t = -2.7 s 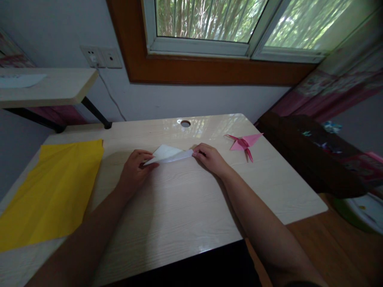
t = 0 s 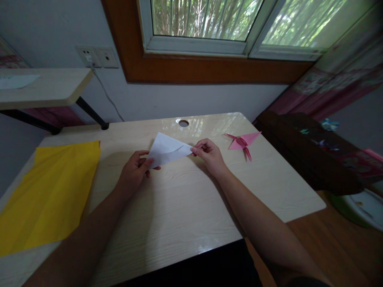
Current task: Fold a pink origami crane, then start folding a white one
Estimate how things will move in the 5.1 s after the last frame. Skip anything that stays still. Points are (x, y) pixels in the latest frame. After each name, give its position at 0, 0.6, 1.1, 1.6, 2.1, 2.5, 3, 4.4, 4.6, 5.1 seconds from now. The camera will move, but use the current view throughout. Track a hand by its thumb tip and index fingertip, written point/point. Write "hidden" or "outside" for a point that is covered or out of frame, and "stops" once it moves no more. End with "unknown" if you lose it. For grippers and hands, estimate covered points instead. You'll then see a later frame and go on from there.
folded white origami paper: (167, 149) (169, 152) (168, 149) (168, 149) (163, 162) (164, 161) (164, 160) (167, 160) (167, 161) (168, 163)
left hand: (154, 159)/(152, 153) (156, 162)/(155, 152) (154, 159)/(151, 150) (157, 162)/(156, 159) (164, 170)/(159, 161) (164, 167)/(159, 161) (162, 164)/(158, 161) (162, 165)/(159, 160) (162, 166)/(159, 161) (163, 168)/(161, 163)
right hand: (192, 149)/(197, 148) (185, 156)/(187, 155) (189, 153)/(194, 149) (192, 147)/(193, 148) (185, 152)/(188, 148) (181, 157)/(187, 144) (189, 147)/(192, 146) (187, 150)/(188, 149) (185, 154)/(185, 150) (185, 154)/(184, 153)

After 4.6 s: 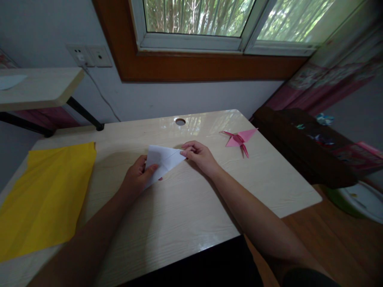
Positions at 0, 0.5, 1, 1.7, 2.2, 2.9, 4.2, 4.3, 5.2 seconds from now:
folded white origami paper: (163, 160) (165, 162) (164, 160) (163, 160) (161, 158) (161, 158) (167, 151) (167, 150) (164, 152)
left hand: (158, 166)/(156, 161) (160, 167)/(158, 163) (158, 166)/(156, 161) (158, 165)/(156, 160) (156, 162)/(153, 158) (156, 162)/(153, 158) (141, 157)/(148, 153) (149, 162)/(146, 149) (152, 161)/(149, 155)
right hand: (182, 153)/(182, 149) (182, 153)/(181, 151) (185, 149)/(185, 150) (183, 151)/(184, 147) (186, 150)/(186, 145) stops

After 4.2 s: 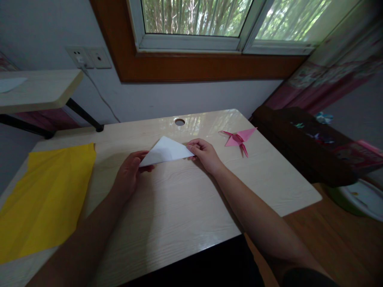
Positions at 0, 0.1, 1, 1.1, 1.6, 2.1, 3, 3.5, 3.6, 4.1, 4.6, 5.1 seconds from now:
folded white origami paper: (166, 151) (166, 151) (163, 152) (162, 154) (162, 155) (161, 159) (157, 156) (160, 158) (160, 158) (159, 157) stops
left hand: (140, 158)/(147, 153) (148, 162)/(145, 150) (152, 162)/(148, 156) (152, 162)/(149, 156) (154, 165)/(152, 159) (155, 168)/(156, 164) (156, 166)/(145, 147) (146, 160)/(148, 152) (145, 160)/(147, 153) (142, 159)/(145, 154) (140, 158)/(140, 152) (141, 159)/(147, 152)
right hand: (188, 146)/(188, 147) (188, 146)/(188, 146) (186, 149)/(184, 146) (184, 153)/(181, 144) (175, 164)/(169, 157) (172, 166)/(166, 161) (174, 161)/(166, 155) (179, 153)/(173, 151) (180, 153)/(174, 151) (181, 153)/(176, 150) (181, 153)/(175, 152) (182, 154)/(174, 154)

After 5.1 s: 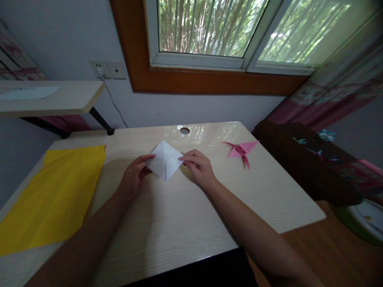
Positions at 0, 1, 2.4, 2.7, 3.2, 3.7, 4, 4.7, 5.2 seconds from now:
folded white origami paper: (165, 160) (163, 167) (166, 174) (165, 172) (165, 170) (165, 167) (165, 166) (167, 166) (170, 164)
left hand: (147, 163)/(153, 157) (156, 167)/(154, 158) (149, 169)/(151, 162) (147, 168)/(150, 162) (145, 166)/(149, 161) (145, 164)/(146, 159) (144, 164)/(147, 160) (145, 170)/(152, 165) (151, 169)/(152, 169)
right hand: (186, 161)/(178, 160) (176, 172)/(171, 161) (179, 171)/(177, 168) (182, 170)/(181, 168) (185, 167)/(183, 167) (187, 164)/(187, 166) (188, 164)/(188, 166) (193, 170)/(188, 165) (193, 166)/(191, 168)

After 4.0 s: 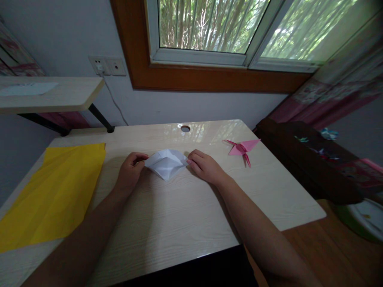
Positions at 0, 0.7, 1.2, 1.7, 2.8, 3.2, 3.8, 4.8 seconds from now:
folded white origami paper: (166, 163) (168, 164) (171, 162) (170, 162) (167, 166) (167, 166) (167, 165) (163, 174)
left hand: (144, 162)/(147, 158) (145, 168)/(152, 163) (151, 167)/(152, 167) (148, 166)/(150, 167) (155, 173)/(155, 163) (159, 179)/(161, 175) (157, 172)/(156, 172) (155, 169)/(152, 156)
right hand: (189, 162)/(188, 164) (193, 168)/(189, 163) (194, 164)/(192, 166) (195, 163)/(193, 165) (185, 172)/(184, 170) (181, 180)/(178, 169) (183, 174)/(183, 171) (182, 177)/(178, 178)

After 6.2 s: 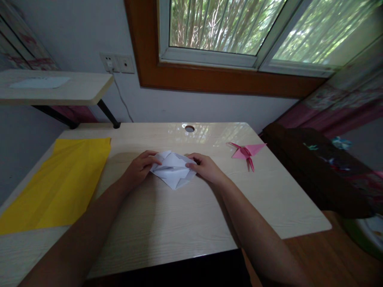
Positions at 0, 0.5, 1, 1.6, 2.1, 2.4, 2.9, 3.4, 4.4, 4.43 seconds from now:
folded white origami paper: (172, 169) (177, 167) (174, 164) (173, 160) (172, 160) (171, 160) (170, 163) (172, 164) (173, 160) (173, 160)
left hand: (152, 163)/(161, 164) (155, 174)/(158, 168) (156, 166)/(154, 168) (151, 165)/(153, 166) (154, 166)/(152, 167) (158, 165)/(152, 165) (160, 175)/(160, 169) (160, 172)/(160, 172) (155, 169)/(157, 170) (155, 169)/(157, 170)
right hand: (188, 166)/(185, 162) (191, 162)/(192, 154) (194, 159)/(187, 161) (192, 166)/(189, 166) (191, 167)/(188, 165) (188, 166)/(186, 165) (189, 167)/(184, 165) (185, 173)/(183, 170) (187, 168)/(184, 167) (188, 167)/(185, 167)

